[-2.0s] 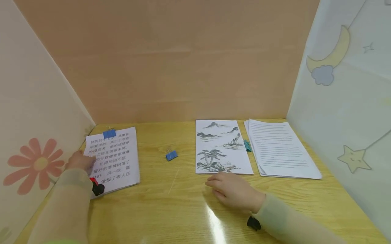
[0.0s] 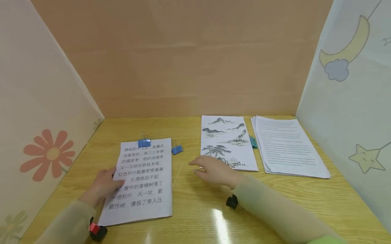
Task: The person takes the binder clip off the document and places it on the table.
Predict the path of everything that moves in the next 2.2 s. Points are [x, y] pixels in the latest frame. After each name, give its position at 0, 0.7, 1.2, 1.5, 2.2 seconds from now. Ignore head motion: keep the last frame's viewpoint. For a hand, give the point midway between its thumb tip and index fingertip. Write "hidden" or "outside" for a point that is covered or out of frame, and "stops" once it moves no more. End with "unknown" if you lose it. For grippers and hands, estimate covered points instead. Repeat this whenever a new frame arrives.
large blue binder clip: [144, 143] [144, 144] [144, 144] [145, 144] [151, 138]
left hand: [119, 176] [119, 177] [109, 169] [104, 164] [121, 142]
right hand: [192, 170] [170, 142] [167, 143] [167, 144] [174, 137]

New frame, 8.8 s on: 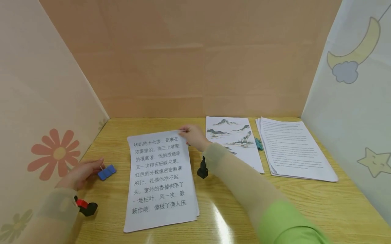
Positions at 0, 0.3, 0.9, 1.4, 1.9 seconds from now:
document with large Chinese text: [161, 178] [155, 174] [151, 163] stops

